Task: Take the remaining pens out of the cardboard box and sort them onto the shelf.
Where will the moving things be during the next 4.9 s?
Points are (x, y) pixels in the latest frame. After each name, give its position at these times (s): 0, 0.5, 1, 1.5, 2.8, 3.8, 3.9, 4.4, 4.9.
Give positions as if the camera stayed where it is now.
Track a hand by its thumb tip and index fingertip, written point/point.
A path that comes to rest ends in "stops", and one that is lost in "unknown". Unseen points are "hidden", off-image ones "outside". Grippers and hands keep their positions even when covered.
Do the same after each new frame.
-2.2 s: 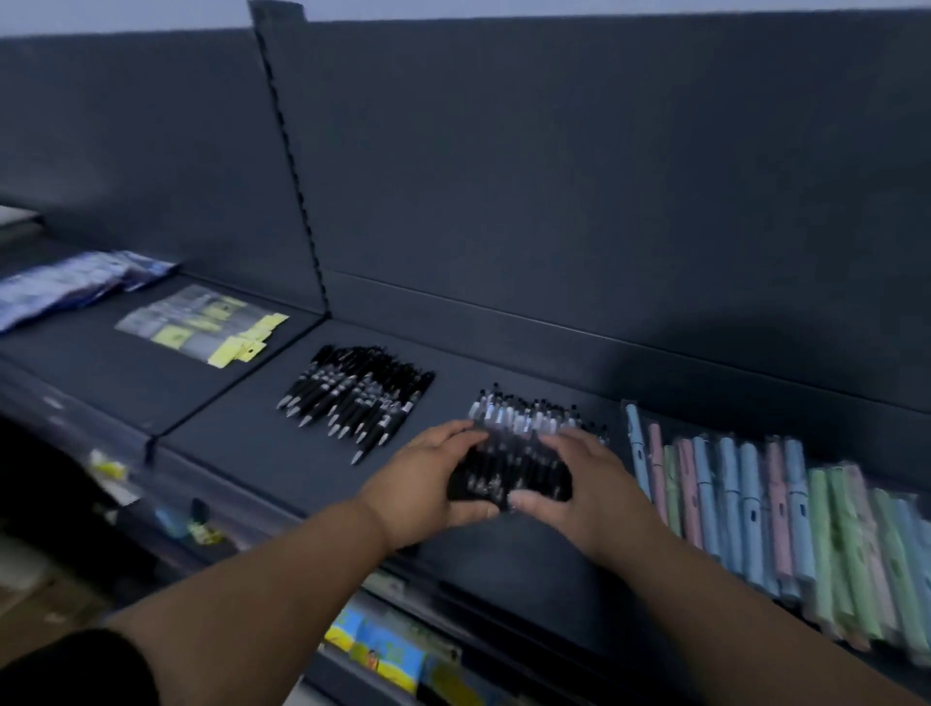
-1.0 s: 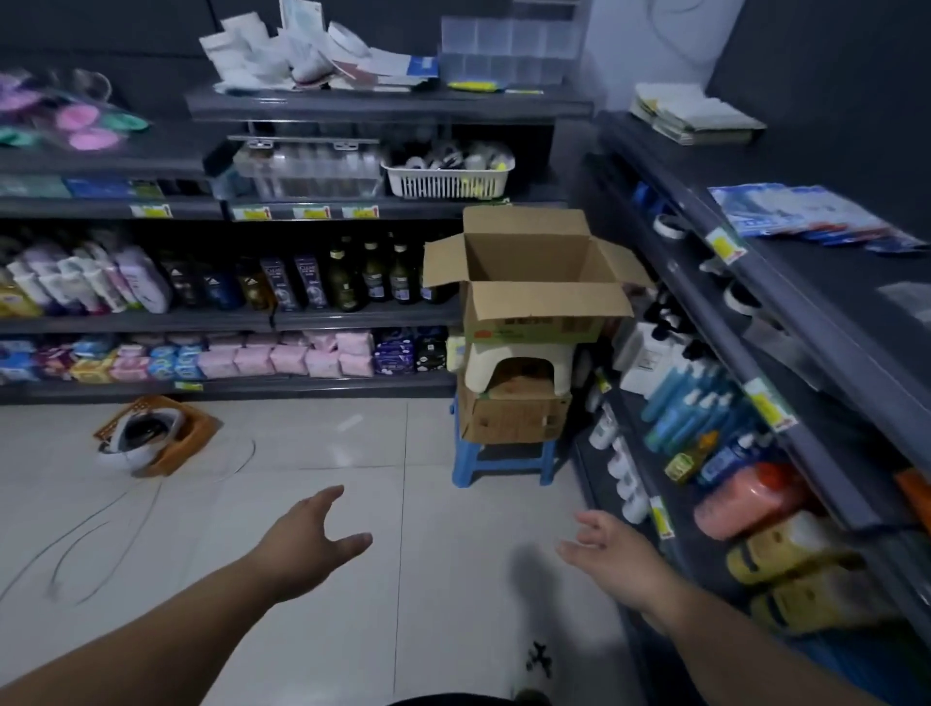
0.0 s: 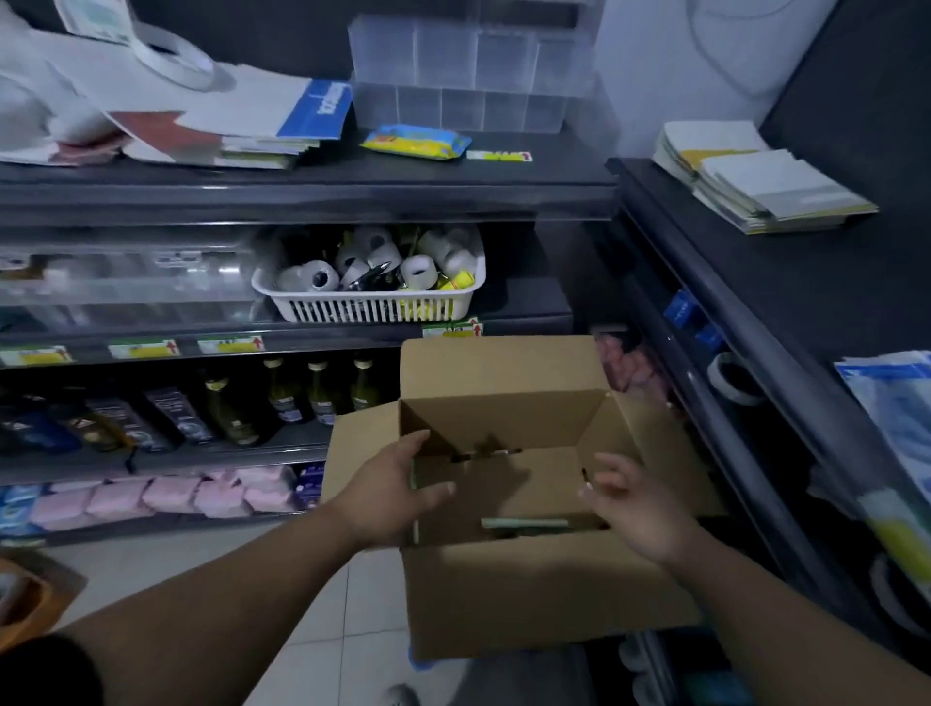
mint green pen: (524, 523) (524, 523) (524, 523) (505, 476) (502, 471) stops
mint green pen: hidden (422, 469) (422, 469) (422, 469) (503, 483) (507, 474) (503, 472) (511, 475) (484, 497)
black pen with silver tip: hidden (549, 539) (549, 539) (529, 494) (534, 467) (532, 468) (531, 468) (530, 462) (538, 450)
black pen with silver tip: hidden (499, 570) (499, 570) (491, 511) (511, 559) (498, 514) (500, 509) (513, 497) (532, 506)
left hand: (452, 482)/(425, 421) (482, 481)/(455, 443) (496, 546)/(509, 505) (484, 518)/(479, 474) (520, 526)/(491, 467) (495, 518)/(504, 451) (496, 511)/(497, 439) (499, 504)/(498, 472) (510, 487)/(493, 476)
right hand: (574, 484)/(589, 453) (526, 488)/(534, 456) (531, 497)/(537, 470) (537, 513)/(550, 447) (543, 483)/(542, 479) (540, 479)/(541, 478) (542, 480)/(541, 477) (539, 478)/(527, 459) (540, 464)/(527, 455)

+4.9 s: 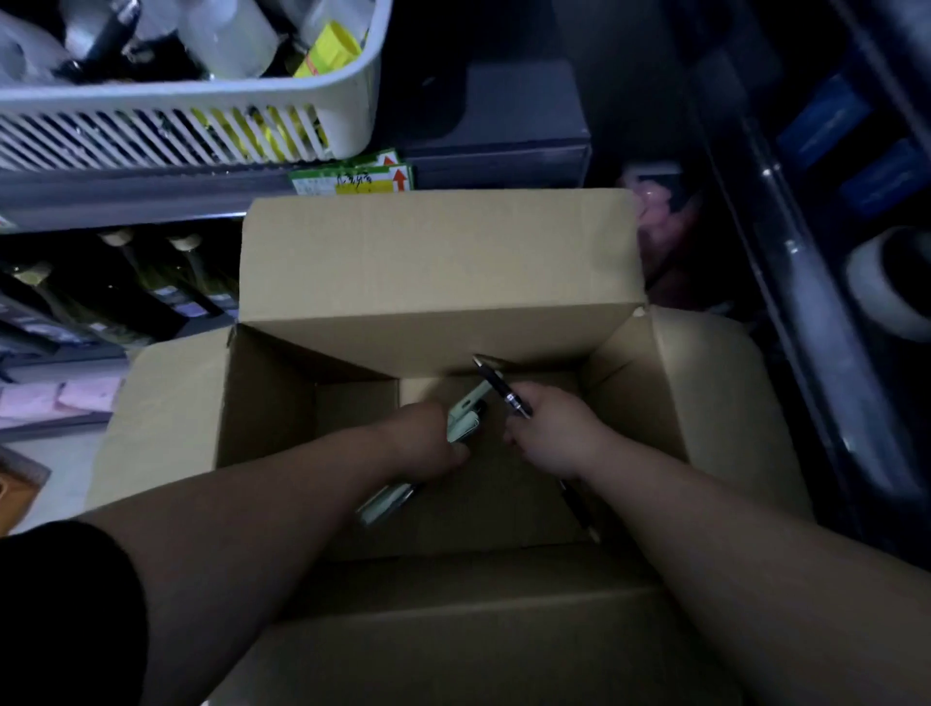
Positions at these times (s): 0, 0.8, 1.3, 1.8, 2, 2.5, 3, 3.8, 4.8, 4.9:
mint green pen: (463, 406) (619, 685) hidden hidden hidden hidden hidden hidden hidden hidden
mint green pen: (407, 480) outside hidden hidden hidden hidden hidden hidden hidden hidden
black pen with silver tip: (508, 393) outside hidden hidden hidden hidden hidden hidden hidden hidden
black pen with silver tip: (490, 493) outside hidden hidden hidden hidden hidden hidden hidden hidden
clear pen with black grip: (570, 498) outside hidden hidden hidden hidden hidden hidden hidden hidden
left hand: (463, 445)/(444, 419) outside unknown
right hand: (510, 418)/(493, 397) outside unknown

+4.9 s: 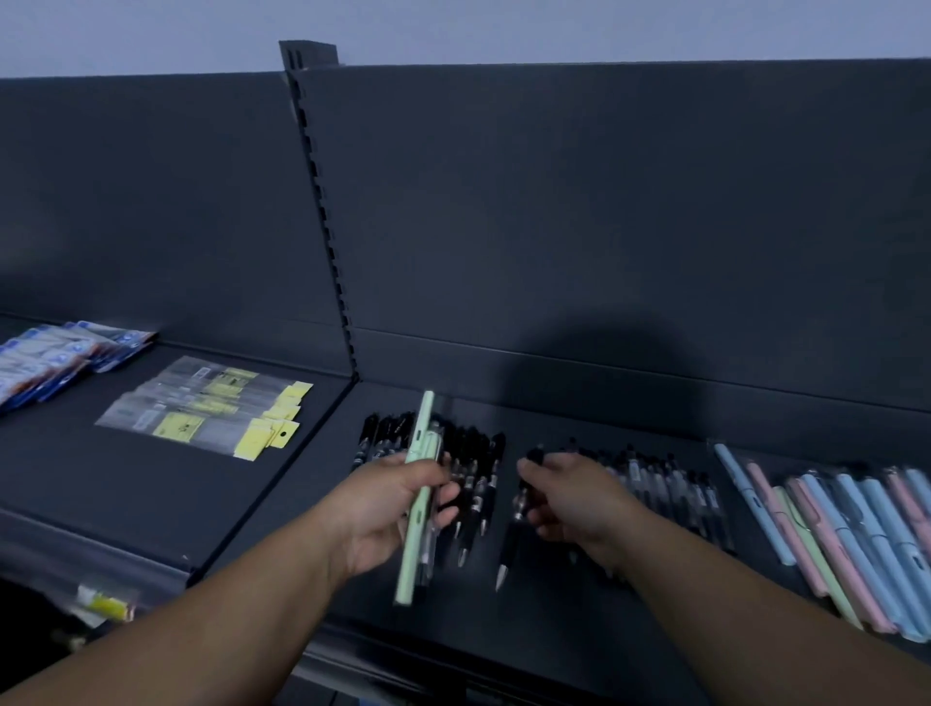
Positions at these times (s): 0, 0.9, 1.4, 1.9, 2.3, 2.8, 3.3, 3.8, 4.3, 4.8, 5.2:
mint green pen: (416, 454) (370, 437) (467, 449) (551, 448) (627, 454) (576, 426) (639, 425) (581, 466) (609, 489) (683, 564) (898, 646)
mint green pen: (416, 521) (346, 499) (419, 512) (523, 515) (609, 530) (609, 499) (639, 505) (592, 546) (606, 584) (726, 667) outside
black pen with silver tip: (519, 518) (443, 480) hidden hidden hidden hidden hidden hidden hidden hidden hidden
clear pen with black grip: (431, 531) (361, 503) (445, 506) (563, 495) (639, 516) (715, 518) (740, 571) (698, 575) hidden hidden hidden
left hand: (456, 478)/(454, 464) (383, 455)/(407, 441) (472, 483)/(495, 472) (581, 482)/(585, 479) (671, 491)/(678, 491) (642, 440)/(634, 433) (693, 466)/(695, 459) (632, 476)/(626, 482) (646, 519)/(653, 512) (699, 600)/(705, 583) outside
right hand: (516, 459)/(516, 475) (445, 422)/(456, 419) (507, 424)/(500, 433) (701, 402)/(681, 410) (687, 448)/(681, 473) (740, 467)/(738, 481) (693, 489)/(717, 532) (666, 499)/(697, 530) (683, 462)/(676, 467) (806, 589)/(789, 608) outside

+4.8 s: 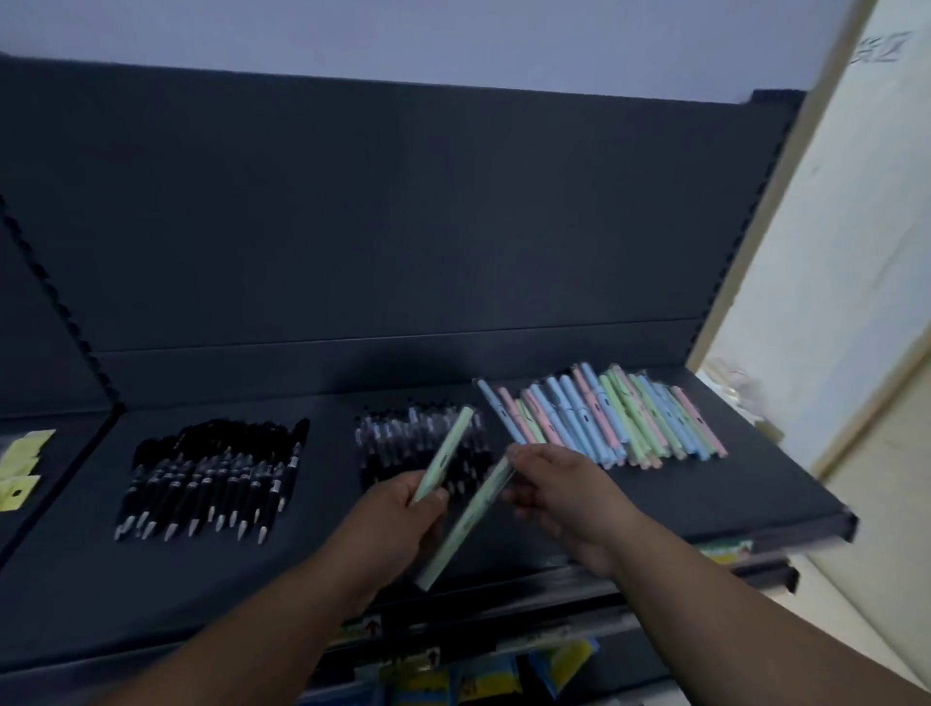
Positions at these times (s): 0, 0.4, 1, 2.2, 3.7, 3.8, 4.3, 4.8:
mint green pen: (439, 466) (545, 460) (611, 403) (617, 399) hidden hidden hidden hidden
mint green pen: (467, 521) (647, 500) (668, 416) hidden hidden hidden hidden hidden
pile of pastel pens: (604, 416) (604, 416) (604, 416) (585, 432) (591, 423) stops
left hand: (444, 483)/(451, 472) (598, 496)/(573, 438) (634, 373)/(610, 389) (494, 430)/(505, 405) (627, 415)/(576, 369) (584, 414)/(548, 378) (446, 522)/(399, 417) (424, 513)/(410, 420)
right hand: (504, 449)/(499, 466) (643, 428)/(630, 449) (656, 354)/(656, 365) (607, 410)/(604, 370) (651, 379)/(645, 359) (617, 374)/(612, 352) (439, 466)/(449, 404) (418, 459)/(438, 409)

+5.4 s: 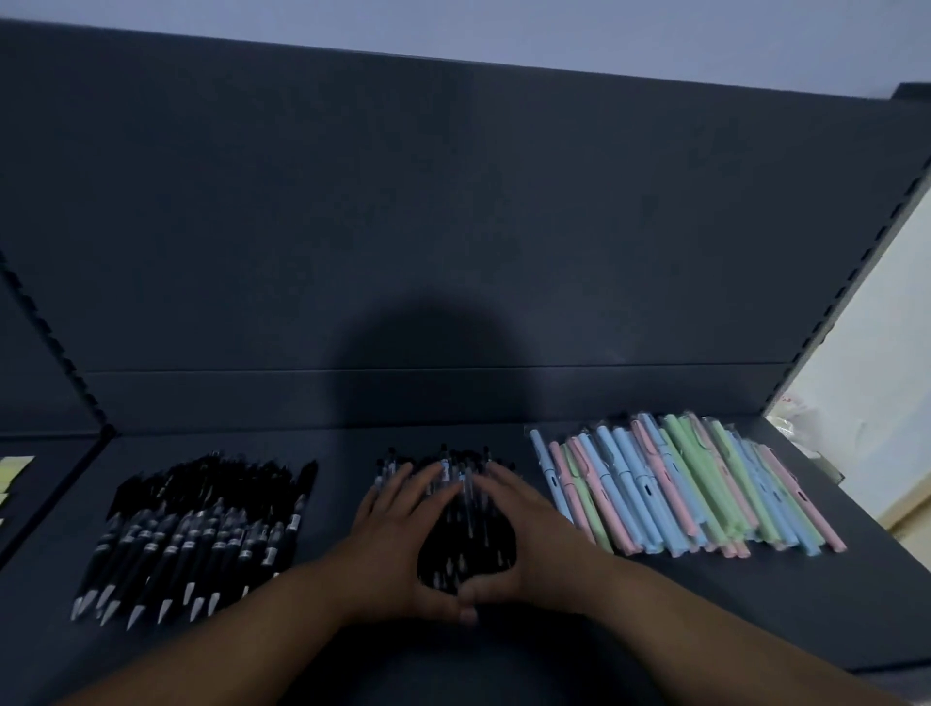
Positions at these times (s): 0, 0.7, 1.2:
pile of clear pens with black grips: (460, 517) (431, 517) (431, 517)
left hand: (470, 618)/(463, 472) (300, 566)/(264, 490) (154, 541)/(134, 472)
right hand: (456, 592)/(470, 466) (372, 551)/(382, 487) (196, 546)/(286, 469)

